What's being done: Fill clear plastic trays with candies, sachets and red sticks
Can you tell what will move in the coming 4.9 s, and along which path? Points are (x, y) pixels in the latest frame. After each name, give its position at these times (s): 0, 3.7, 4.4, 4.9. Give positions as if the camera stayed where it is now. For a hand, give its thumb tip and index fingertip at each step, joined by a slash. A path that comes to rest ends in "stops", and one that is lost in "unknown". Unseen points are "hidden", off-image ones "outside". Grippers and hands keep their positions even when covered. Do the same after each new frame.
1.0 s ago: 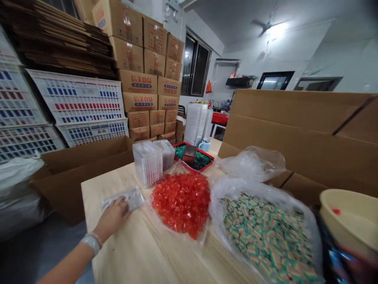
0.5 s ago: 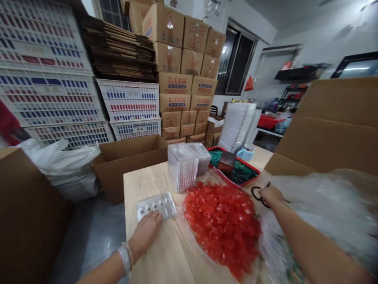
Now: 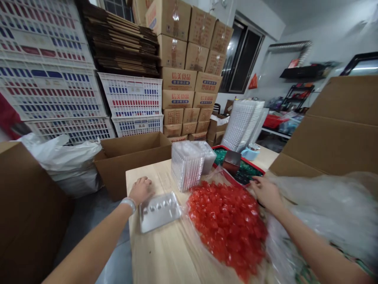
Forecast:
thick stack of clear plastic trays: (187, 164) (217, 194) hidden hidden
left hand: (153, 192)/(152, 187) (202, 192)/(203, 193) unknown
right hand: (252, 183)/(248, 182) (248, 189)/(233, 189) unknown

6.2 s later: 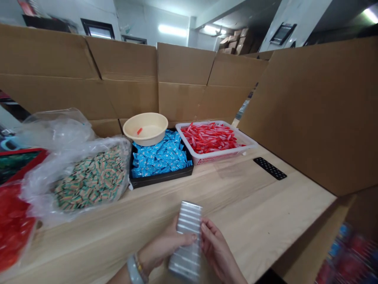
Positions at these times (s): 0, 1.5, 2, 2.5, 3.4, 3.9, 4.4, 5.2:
thick stack of clear plastic trays: (187, 239) (198, 211) (199, 220) (187, 226) (190, 240) (137, 261) (138, 251) (162, 264)
clear plastic tray: hidden hidden hidden (257, 247) (269, 227) stops
left hand: (198, 238)/(196, 221) (203, 224)/(195, 198) (209, 222)/(197, 194) (200, 218)/(187, 194) (202, 244)/(187, 201) (152, 258)/(140, 213) (153, 269)/(141, 212) (180, 266)/(170, 215)
right hand: (203, 224)/(199, 222) (227, 191)/(229, 179) (214, 208)/(211, 214) (280, 237)/(278, 249) (196, 223)/(199, 229) (208, 206)/(213, 210) (143, 238)/(150, 231) (205, 246)/(206, 247)

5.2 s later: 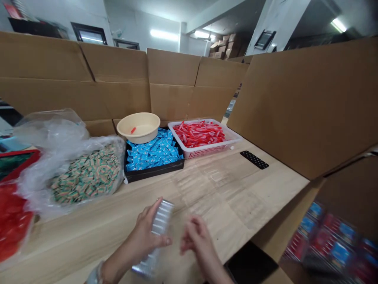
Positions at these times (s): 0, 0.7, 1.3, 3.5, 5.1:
thick stack of clear plastic trays: (154, 237) (140, 239) (136, 239) hidden hidden
clear plastic tray: hidden (223, 255) (222, 225) stops
clear plastic tray: hidden hidden hidden (164, 236) (171, 262)
left hand: (168, 237)/(161, 199) (157, 226)/(150, 199) (154, 232)/(146, 201) unknown
right hand: (190, 219)/(192, 222) (250, 261)/(249, 271) (186, 227)/(188, 230) (159, 235)/(165, 238) outside

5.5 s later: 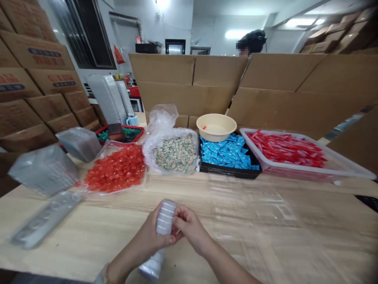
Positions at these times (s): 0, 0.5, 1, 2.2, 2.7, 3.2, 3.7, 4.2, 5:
thick stack of clear plastic trays: (159, 237) (162, 235) (128, 246) hidden hidden hidden hidden hidden hidden
clear plastic tray: hidden hidden (177, 210) (170, 203) (180, 201) (195, 181) hidden hidden hidden
left hand: (175, 238)/(175, 211) (180, 241)/(174, 208) (150, 234)/(138, 205) unknown
right hand: (170, 217)/(176, 219) (167, 218)/(173, 222) (189, 224)/(192, 232) (201, 261)/(204, 267) (178, 263)/(172, 240) (221, 206)/(212, 200) (233, 165)/(231, 156) (250, 155)/(247, 154) (263, 141)/(260, 140)

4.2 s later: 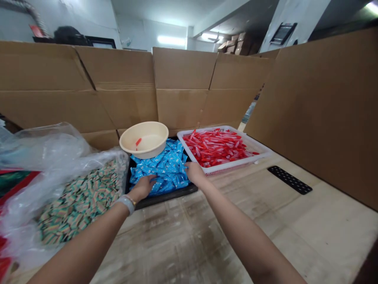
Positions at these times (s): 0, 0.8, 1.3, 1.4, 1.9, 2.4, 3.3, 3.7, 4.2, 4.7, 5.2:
blue sachet: hidden (183, 149) (241, 180) (240, 182) (223, 182) stops
blue sachet: hidden (181, 164) (245, 200) (253, 197) (230, 192) (196, 199) (197, 204) stops
blue sachet: hidden hidden (198, 211) (197, 211) (184, 208) (173, 215) (159, 213) stops
blue sachet: hidden hidden (190, 192) (191, 194) (174, 193) (159, 211) (144, 282) (94, 264) (84, 271) stops
blue sachet: hidden hidden hidden hidden hidden hidden outside outside outside outside (161, 259)
left hand: (156, 181)/(158, 177) (165, 163)/(162, 159) (203, 201)/(199, 193) (202, 204)/(201, 200) (187, 199)/(177, 195) (167, 219)/(164, 213) outside outside outside outside outside
right hand: (185, 171)/(183, 168) (188, 154)/(187, 152) (241, 185)/(239, 185) (242, 184)/(242, 185) (225, 180)/(227, 183) (198, 211)/(194, 204) (138, 268)/(141, 267) (94, 260)/(96, 258) outside outside (177, 245)/(177, 234)

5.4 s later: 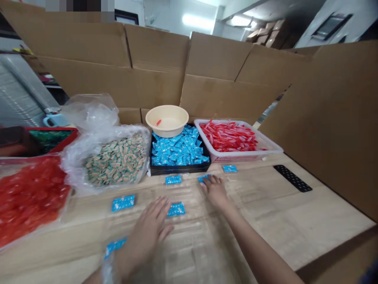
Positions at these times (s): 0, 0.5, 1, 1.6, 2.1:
bunch of blue sachets: hidden hidden (172, 154) (172, 154) (185, 168)
bunch of blue sachets: hidden hidden (193, 152) (194, 155) (230, 182)
left hand: (168, 229)/(170, 205) (203, 160)/(200, 154) (179, 161)/(178, 159) (179, 150)/(177, 149) (189, 160)/(189, 162)
right hand: (202, 186)/(202, 182) (226, 162)/(225, 163) (193, 163)/(189, 153) (196, 161)/(191, 159) (237, 175)/(236, 174)

